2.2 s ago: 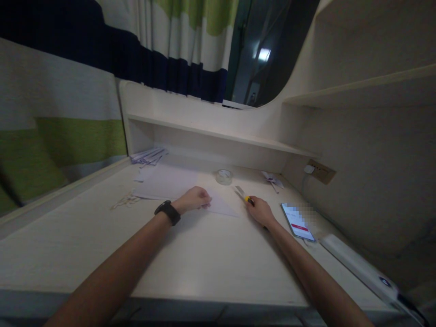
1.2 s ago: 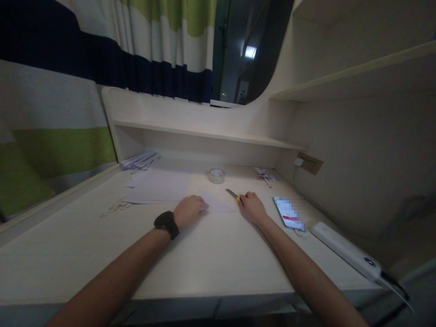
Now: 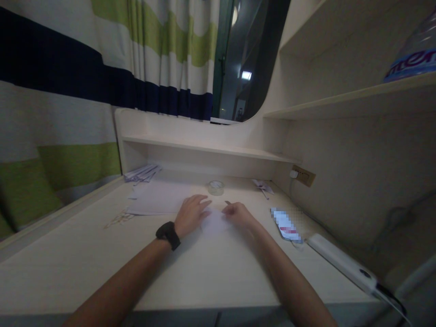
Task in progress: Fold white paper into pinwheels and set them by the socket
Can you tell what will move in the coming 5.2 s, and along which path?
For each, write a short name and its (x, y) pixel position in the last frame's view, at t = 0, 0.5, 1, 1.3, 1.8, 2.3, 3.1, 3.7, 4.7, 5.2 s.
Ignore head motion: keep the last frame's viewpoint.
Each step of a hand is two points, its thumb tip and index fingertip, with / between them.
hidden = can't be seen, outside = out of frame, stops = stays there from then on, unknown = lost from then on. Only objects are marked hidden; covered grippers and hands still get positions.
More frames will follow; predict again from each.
folded white paper square: (215, 220) (215, 236) (213, 216) (220, 215) (236, 207) (216, 211) (214, 203) (213, 204) (213, 204) (214, 208)
left hand: (210, 213)/(212, 206) (206, 223)/(201, 229) (205, 211)/(202, 217) (209, 212)/(206, 219) (203, 212)/(202, 217) (213, 210)/(213, 212) (217, 214)/(214, 198) (202, 196)/(205, 196) (205, 199)/(208, 195) (202, 203)/(203, 204)
right hand: (224, 218)/(222, 216) (233, 225)/(229, 226) (236, 207)/(231, 200) (229, 200)/(229, 203) (243, 194)/(245, 197) (224, 203)/(223, 206) (221, 204)/(224, 210) (224, 202)/(226, 203) (226, 207)/(225, 205) (230, 211)/(228, 209)

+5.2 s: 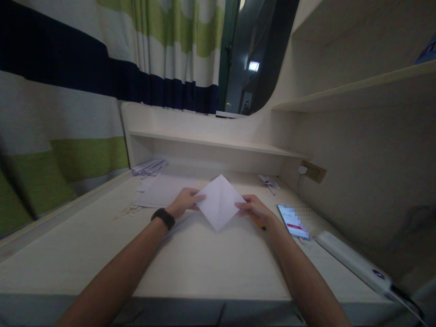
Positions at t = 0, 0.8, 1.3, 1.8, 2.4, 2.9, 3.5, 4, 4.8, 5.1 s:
folded white paper square: (219, 203) (220, 204) (226, 193) (230, 185) (228, 199) (227, 203) stops
left hand: (208, 197)/(208, 198) (205, 202)/(208, 193) (207, 206)/(212, 195) (215, 196)/(215, 199) (219, 197)/(214, 184) (220, 200)/(218, 194) stops
right hand: (236, 206)/(233, 204) (239, 212)/(232, 203) (242, 196)/(241, 197) (243, 190)/(248, 188) (228, 200)/(230, 191) (225, 202)/(229, 192) (226, 201)/(230, 191) (225, 200)/(230, 191) (233, 193)/(234, 193) (241, 189)/(242, 190)

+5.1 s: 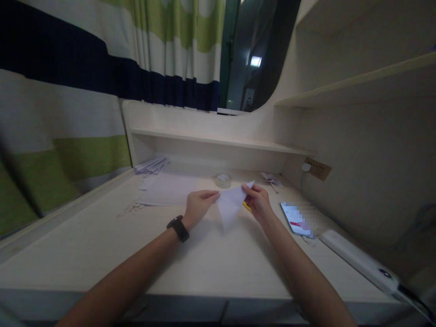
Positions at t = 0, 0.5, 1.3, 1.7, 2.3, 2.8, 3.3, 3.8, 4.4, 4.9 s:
folded white paper square: (231, 203) (232, 218) (231, 222) (230, 224) (230, 224) (230, 225) stops
left hand: (220, 195)/(220, 193) (229, 203)/(229, 202) (227, 203)/(231, 198) (229, 202)/(230, 194) (230, 202)/(234, 193) (230, 203)/(234, 195) (230, 203)/(235, 195) (229, 204)/(233, 197) (227, 203)/(230, 197) (226, 202)/(228, 196)
right hand: (243, 187)/(244, 188) (235, 194)/(237, 196) (237, 189)/(237, 191) (234, 191)/(235, 192) (237, 188)/(236, 189) (237, 187)/(236, 189) (236, 188)/(236, 189) (235, 188)/(236, 191) (233, 190)/(234, 195) (231, 191)/(231, 197)

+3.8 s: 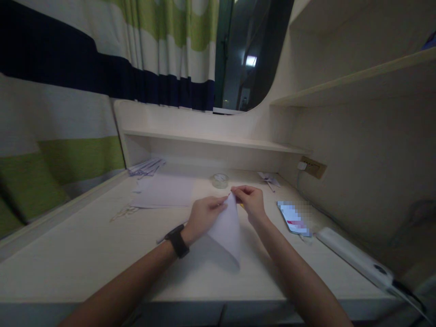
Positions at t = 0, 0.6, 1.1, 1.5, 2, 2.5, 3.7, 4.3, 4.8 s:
folded white paper square: (226, 228) (224, 228) (224, 226) (222, 224) (220, 224) (222, 228) (222, 231) (218, 224) (215, 216)
left hand: (226, 205)/(229, 197) (224, 204)/(227, 197) (222, 203)/(225, 197) (220, 201)/(223, 196) (218, 200)/(220, 195) (222, 205)/(224, 199) (224, 208)/(227, 201) (220, 202)/(221, 198) (216, 198)/(216, 194)
right hand: (232, 188)/(233, 192) (229, 191)/(231, 195) (228, 192)/(228, 198) (225, 195)/(226, 201) (224, 197)/(226, 203) (228, 195)/(228, 198) (236, 187)/(236, 189) (224, 197)/(226, 203) (219, 202)/(222, 208)

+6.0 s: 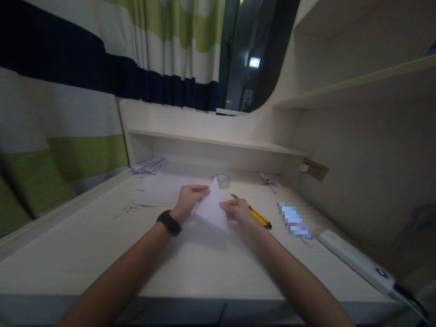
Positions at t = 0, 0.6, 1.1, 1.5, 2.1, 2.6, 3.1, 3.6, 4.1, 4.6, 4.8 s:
folded white paper square: (212, 210) (205, 216) (202, 216) (200, 214) (187, 198) (210, 215) (212, 235) (211, 248) (203, 240) (213, 243) (216, 242)
left hand: (212, 191)/(211, 189) (211, 190)/(202, 198) (207, 188)/(199, 195) (204, 188)/(199, 194) (189, 180)/(184, 184) (210, 187)/(202, 195) (214, 214)/(209, 220) (213, 232)/(213, 234) (203, 225)/(202, 227) (214, 226)/(211, 232) (214, 225)/(212, 230)
right hand: (219, 205)/(221, 209) (215, 214)/(219, 219) (214, 218)/(220, 223) (214, 220)/(219, 226) (222, 238)/(220, 238) (220, 207)/(220, 210) (220, 224)/(220, 227) (223, 231)/(222, 233) (243, 227)/(239, 230) (224, 228)/(226, 230) (227, 226)/(229, 229)

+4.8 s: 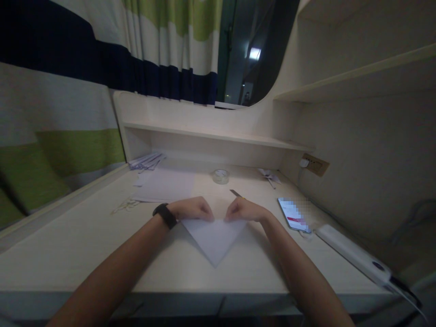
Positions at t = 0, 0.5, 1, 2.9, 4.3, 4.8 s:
folded white paper square: (215, 237) (229, 231) (229, 229) (228, 204) (220, 190) (225, 213)
left hand: (213, 221)/(211, 226) (203, 216)/(198, 221) (210, 202)/(211, 205) (219, 203)/(216, 211) (220, 202)/(216, 186) (216, 198)/(213, 197)
right hand: (226, 222)/(228, 224) (241, 215)/(239, 216) (240, 215)/(239, 216) (233, 188)/(234, 191) (226, 194)/(226, 194) (233, 199)/(231, 199)

